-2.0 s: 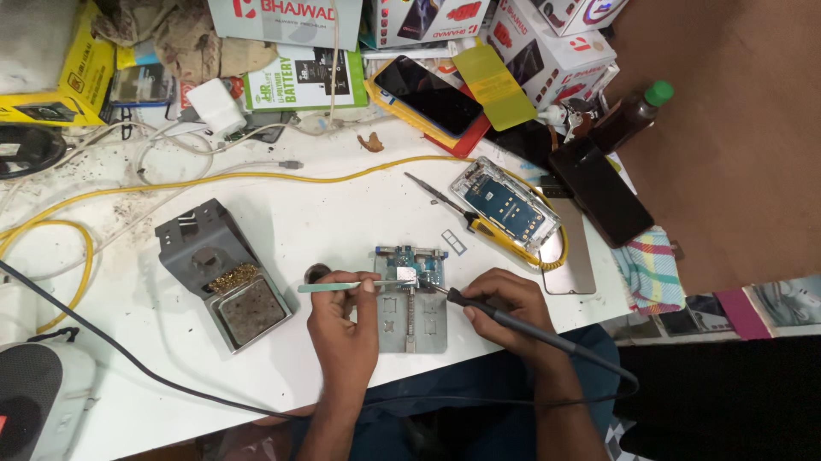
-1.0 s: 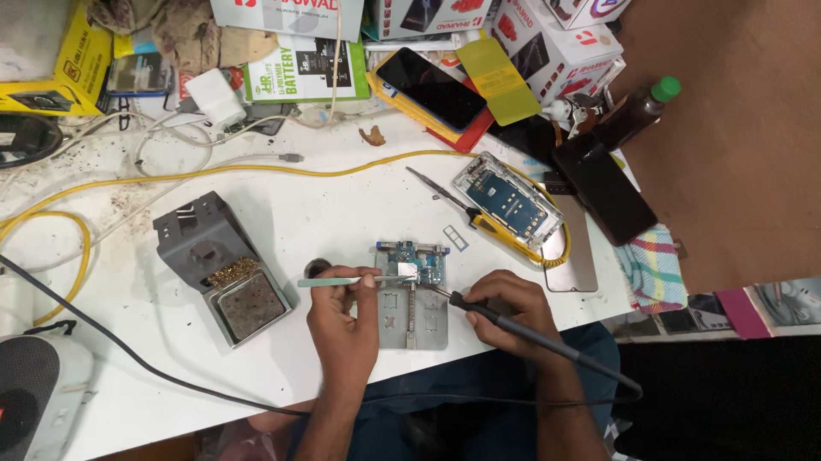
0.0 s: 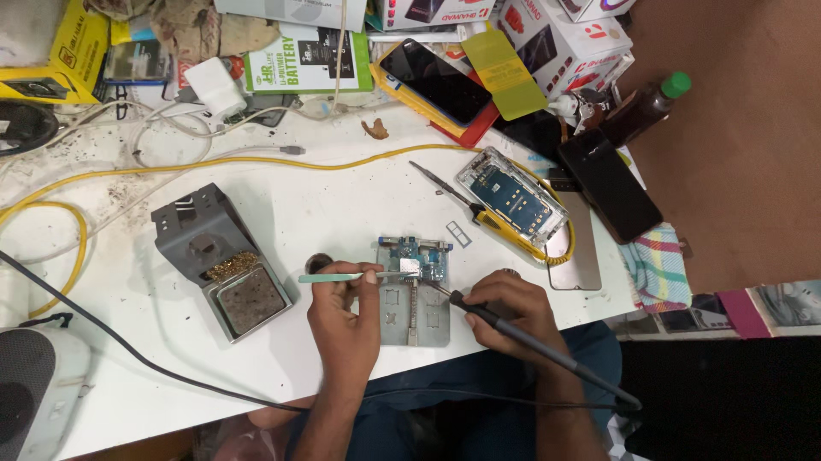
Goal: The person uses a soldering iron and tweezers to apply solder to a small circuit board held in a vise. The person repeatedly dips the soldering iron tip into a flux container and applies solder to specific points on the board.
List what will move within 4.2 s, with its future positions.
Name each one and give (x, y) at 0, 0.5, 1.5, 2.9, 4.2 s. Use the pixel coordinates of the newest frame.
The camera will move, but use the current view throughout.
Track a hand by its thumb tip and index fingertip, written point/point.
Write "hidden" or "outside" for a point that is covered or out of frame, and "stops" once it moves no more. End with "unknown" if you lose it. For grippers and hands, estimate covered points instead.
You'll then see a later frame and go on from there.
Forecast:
right hand: (469, 320)/(470, 301) (470, 317)/(470, 298) (485, 308)/(486, 292) stops

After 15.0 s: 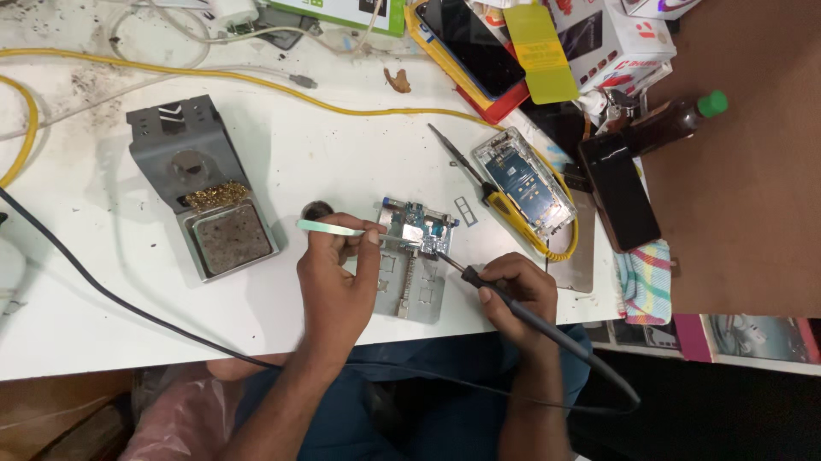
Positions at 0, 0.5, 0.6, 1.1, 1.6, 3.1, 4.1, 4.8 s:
dark grey soldering iron: (522, 312) (524, 311) (525, 309) (524, 309) (524, 312) (552, 299) (567, 291) (581, 319)
metal tweezers: (358, 233) (357, 233) (357, 232) (357, 232) (358, 232) (363, 243) (338, 288) (344, 296)
left hand: (374, 230)/(364, 224) (374, 232)/(363, 223) (374, 234)/(362, 226) (376, 235)/(363, 225) (375, 235)/(364, 225) (379, 246)/(367, 234) (371, 286)/(355, 276) (374, 293)/(361, 285)
right hand: (484, 293)/(487, 278) (484, 287)/(486, 273) (486, 284)/(489, 271) (486, 285)/(487, 271) (482, 289)/(486, 277) (532, 281)/(531, 269) (554, 265)/(540, 258) (543, 292)/(548, 274)

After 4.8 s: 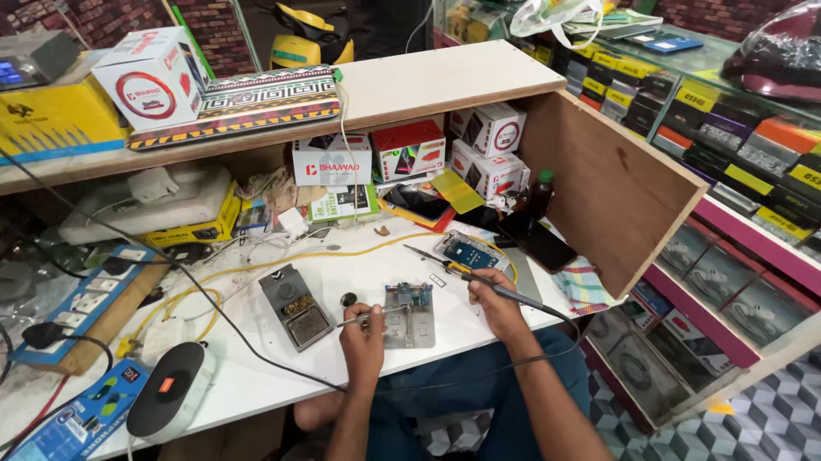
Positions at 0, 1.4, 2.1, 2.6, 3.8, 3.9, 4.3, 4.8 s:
dark grey soldering iron: (503, 291) (478, 312) stops
right hand: (473, 283)/(472, 274) (447, 305)/(451, 309) stops

